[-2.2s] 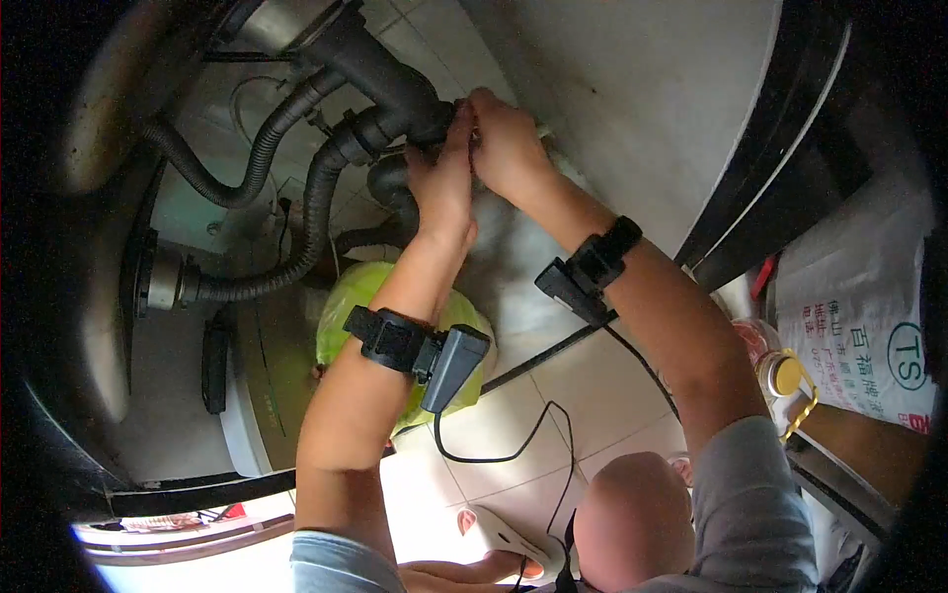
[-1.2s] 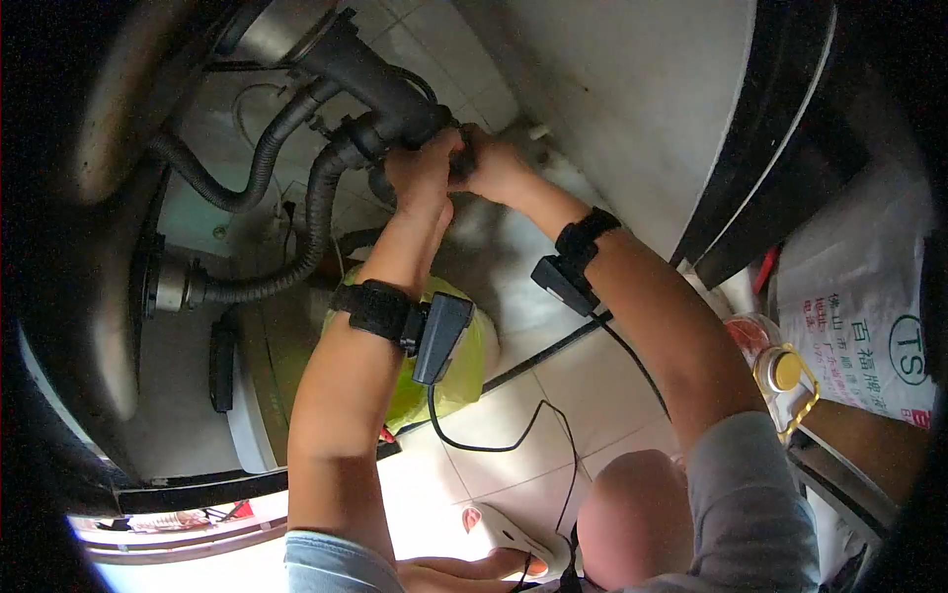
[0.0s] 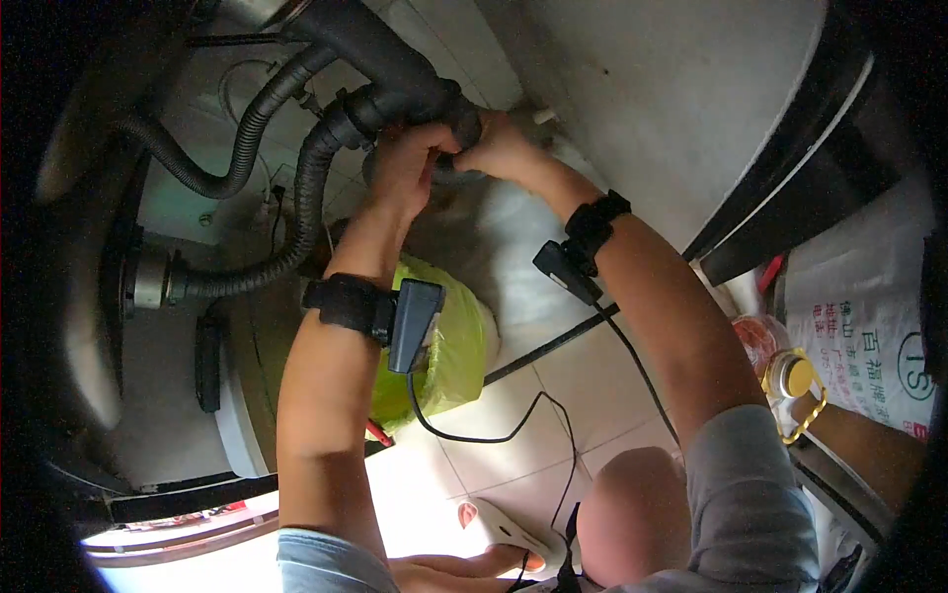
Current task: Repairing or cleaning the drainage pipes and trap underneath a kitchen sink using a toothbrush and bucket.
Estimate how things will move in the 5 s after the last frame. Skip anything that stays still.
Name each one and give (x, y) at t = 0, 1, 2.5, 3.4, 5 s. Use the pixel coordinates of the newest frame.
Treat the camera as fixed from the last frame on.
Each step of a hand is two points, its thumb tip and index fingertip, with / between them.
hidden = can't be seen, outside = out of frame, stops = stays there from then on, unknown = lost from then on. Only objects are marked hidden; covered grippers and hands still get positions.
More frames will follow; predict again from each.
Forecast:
gray curved drain trap pipe: (459, 148) (476, 150) (478, 140) (463, 159) (467, 142)
left hand: (449, 136)/(440, 117) (426, 133)/(431, 123) (460, 110)/(434, 103) (458, 126)/(444, 112) (441, 123)/(427, 109)
right hand: (456, 166)/(453, 131) (455, 83)/(448, 87) (460, 157)/(457, 117) (451, 158)/(457, 124) (462, 133)/(476, 98)

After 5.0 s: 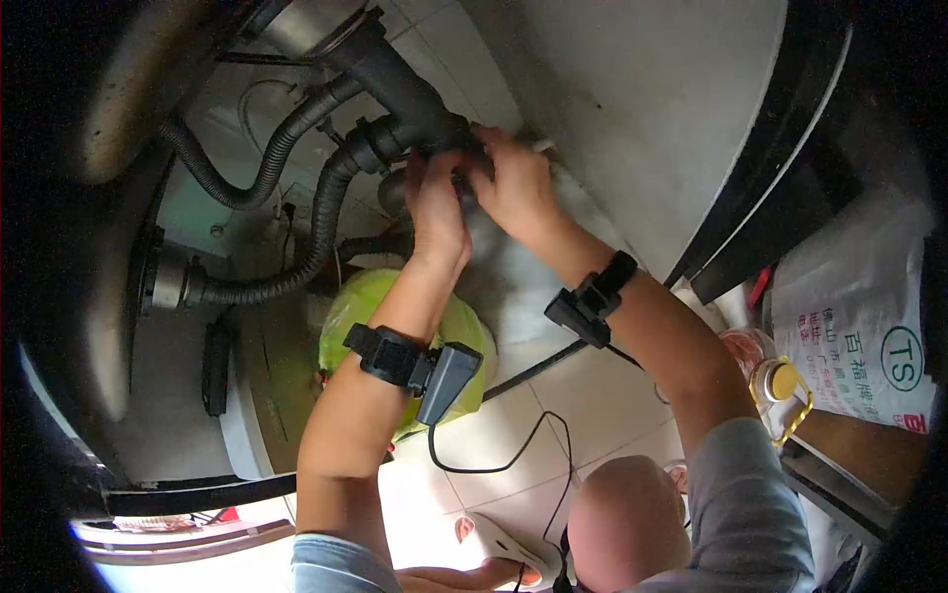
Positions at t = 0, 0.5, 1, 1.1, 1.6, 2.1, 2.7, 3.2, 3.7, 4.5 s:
gray curved drain trap pipe: (468, 170) (486, 181) (484, 188) (482, 205) (477, 229) (466, 234) (446, 213) (419, 232) (403, 232) (376, 268)
left hand: (445, 153)/(432, 139) (483, 159)/(458, 146) (515, 199)/(478, 173) (519, 218)/(474, 187) (493, 389)/(448, 325) (432, 427)/(401, 378) (370, 417)/(347, 378) (332, 430)/(316, 410) (337, 447)/(324, 433) (388, 422)/(373, 416)
right hand: (464, 162)/(477, 130) (470, 199)/(478, 162) (496, 215)/(494, 187) (493, 229)/(493, 196) (496, 249)/(498, 211) (496, 242)/(484, 201) (466, 230)/(461, 186) (451, 249)/(435, 194) (436, 224)/(392, 207) (406, 253)/(354, 250)

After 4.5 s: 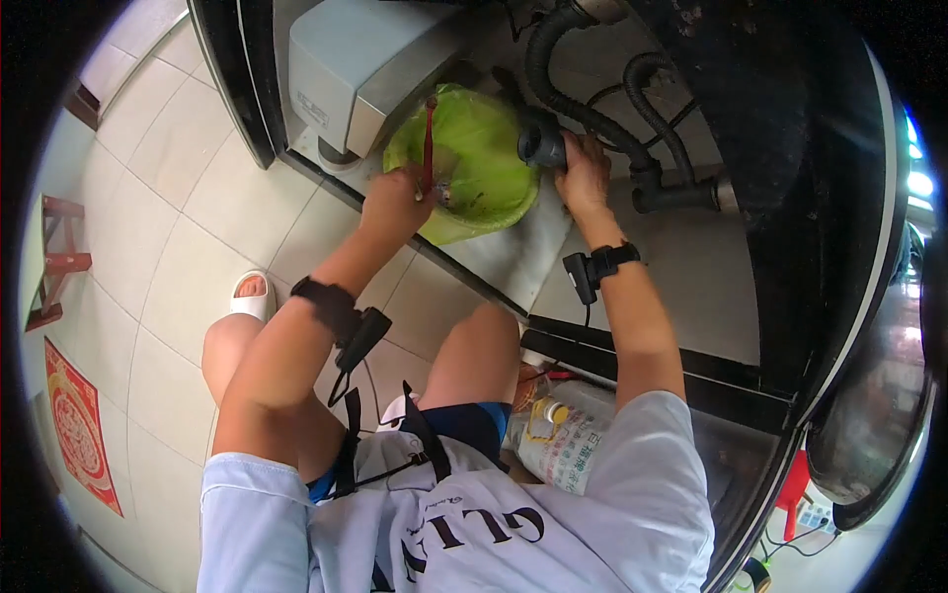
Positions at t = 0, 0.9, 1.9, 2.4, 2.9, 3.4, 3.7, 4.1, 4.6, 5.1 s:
gray curved drain trap pipe: (545, 144) (564, 152) (549, 160) (538, 152) stops
red toothbrush: (428, 148) (468, 154) (506, 160) (505, 161) (480, 166) (484, 180) (493, 173) (486, 176) (499, 163) (465, 169)
left hand: (432, 192)/(420, 172) (445, 177)/(430, 170) (476, 162)/(487, 153) (486, 168)/(491, 156) (450, 182)/(471, 158) (467, 186)/(493, 169) (468, 183)/(487, 170) (477, 167)/(489, 175) (456, 175)/(489, 161) (440, 185)/(455, 170)
right hand: (561, 168)/(563, 131) (577, 180)/(581, 138) (563, 184)/(558, 149) (554, 177)/(547, 142) (564, 174)/(547, 145) (559, 177)/(542, 149) (554, 176)/(538, 148) (555, 182)/(542, 149) (552, 183)/(540, 149) (561, 179)/(547, 149)

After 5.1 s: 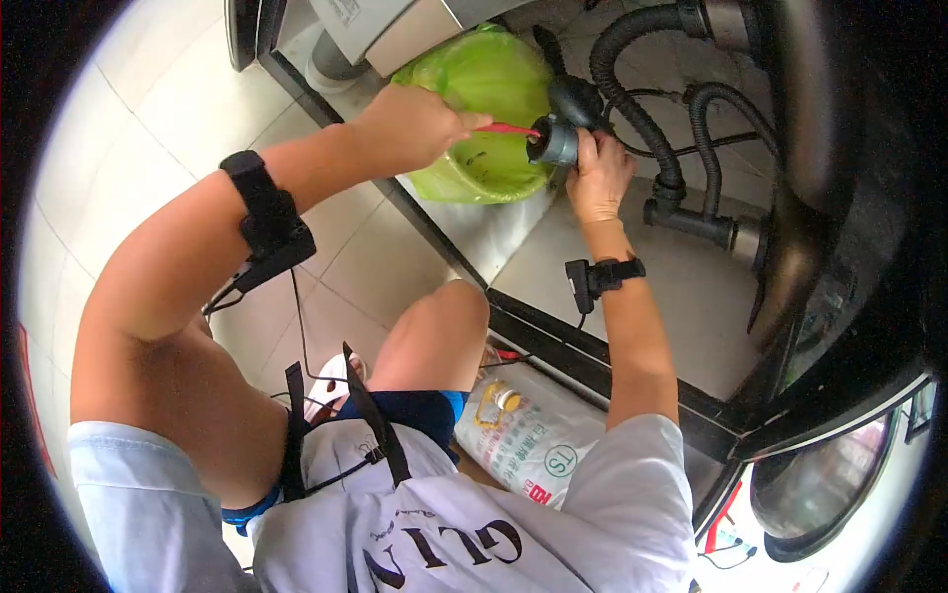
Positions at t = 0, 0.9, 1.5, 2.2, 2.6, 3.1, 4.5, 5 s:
gray curved drain trap pipe: (566, 135) (563, 135) (566, 128) (564, 131) (561, 130) (565, 137) (572, 134) (582, 145)
red toothbrush: (496, 127) (521, 128) (535, 128) (530, 134) (528, 137) (540, 135) (521, 119) (507, 124)
left hand: (463, 137)/(485, 125) (533, 133)/(539, 131) (532, 136)/(534, 123) (531, 145)/(535, 135) (521, 139)/(525, 141) (503, 135)/(524, 126) (480, 114)/(500, 107) (485, 123)/(478, 124)
right hand: (582, 166)/(581, 132) (572, 165)/(577, 128) (572, 163)/(578, 124) (570, 166)/(573, 133) (569, 166)/(572, 130) (571, 175)/(578, 134) (578, 169)/(588, 132) (586, 179)/(598, 145)

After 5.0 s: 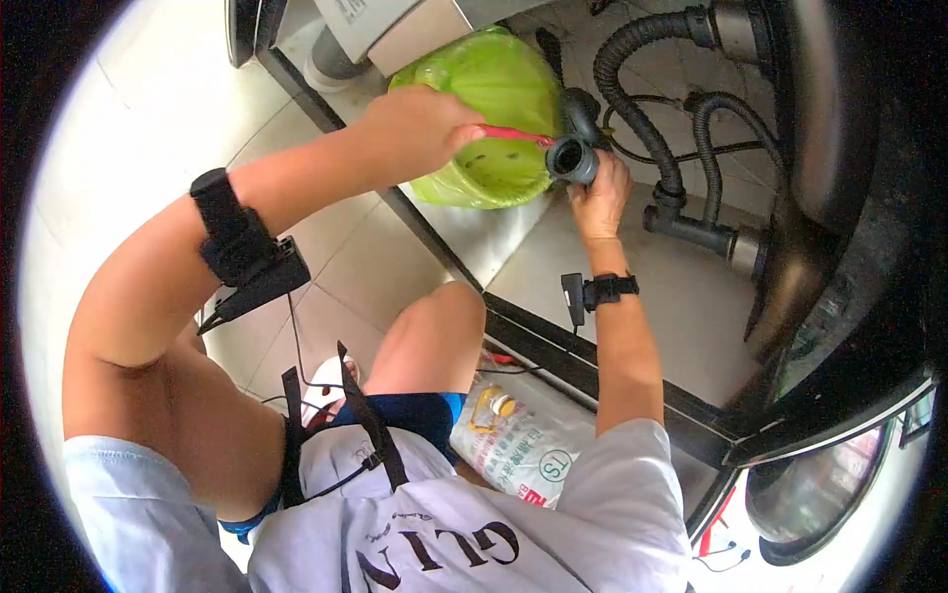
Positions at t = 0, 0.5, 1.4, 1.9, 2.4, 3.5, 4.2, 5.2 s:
gray curved drain trap pipe: (579, 150) (594, 162) (573, 145) stops
red toothbrush: (501, 132) (509, 129) (533, 147) (543, 156) hidden hidden hidden hidden
left hand: (478, 131)/(471, 132) (483, 133)/(482, 127) (545, 158)/(535, 154) (543, 151)/(536, 151) (531, 147)/(540, 140) (541, 142)/(537, 144) (518, 137)/(533, 134) (537, 150)/(549, 144)
right hand: (583, 184)/(596, 150) (587, 196)/(615, 167) (572, 181)/(587, 145) (574, 180)/(587, 144) (571, 177)/(587, 140) (569, 174)/(582, 139) (569, 172)/(586, 136) (569, 181)/(584, 146)

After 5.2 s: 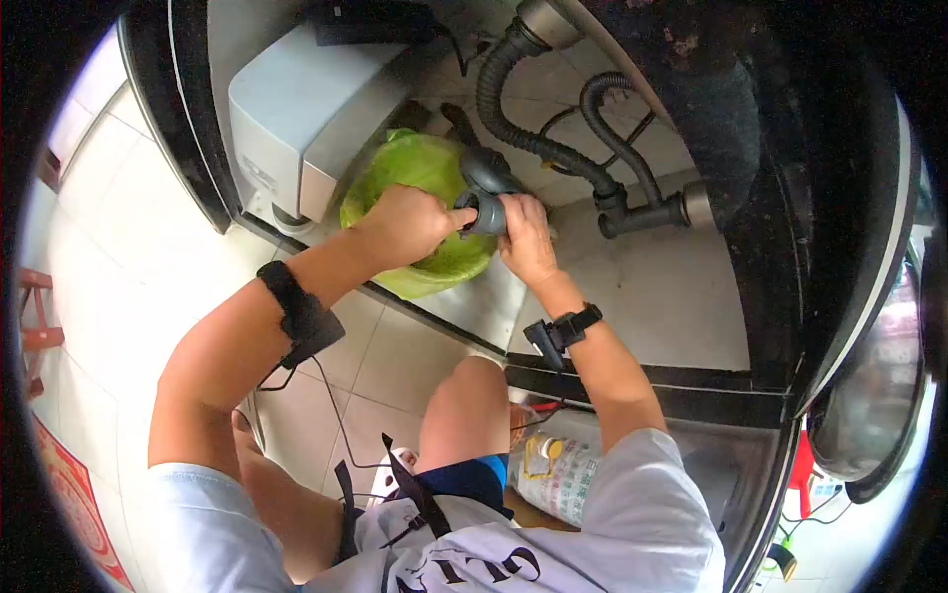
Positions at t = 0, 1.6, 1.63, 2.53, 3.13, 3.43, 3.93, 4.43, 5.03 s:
gray curved drain trap pipe: (490, 200) (492, 204) (492, 205) (493, 207) (509, 207) (515, 210) (506, 205) (493, 203) (486, 205)
red toothbrush: hidden (449, 233) (450, 234) (430, 223) (415, 218) (436, 223) (453, 224) (468, 224) hidden
left hand: (453, 225)/(462, 215) (432, 238)/(447, 226) (434, 238)/(450, 227) (415, 224)/(422, 220) (391, 225)/(402, 219) (410, 235)/(421, 220) (468, 225)/(486, 219) (471, 218)/(469, 226) (449, 232)/(454, 225)
right hand: (508, 232)/(502, 197) (514, 233)/(502, 200) (513, 233)/(500, 200) (513, 235)/(502, 203) (522, 237)/(523, 204) (526, 243)/(531, 207) (517, 239)/(517, 202) (507, 234)/(501, 197) (497, 237)/(498, 200)

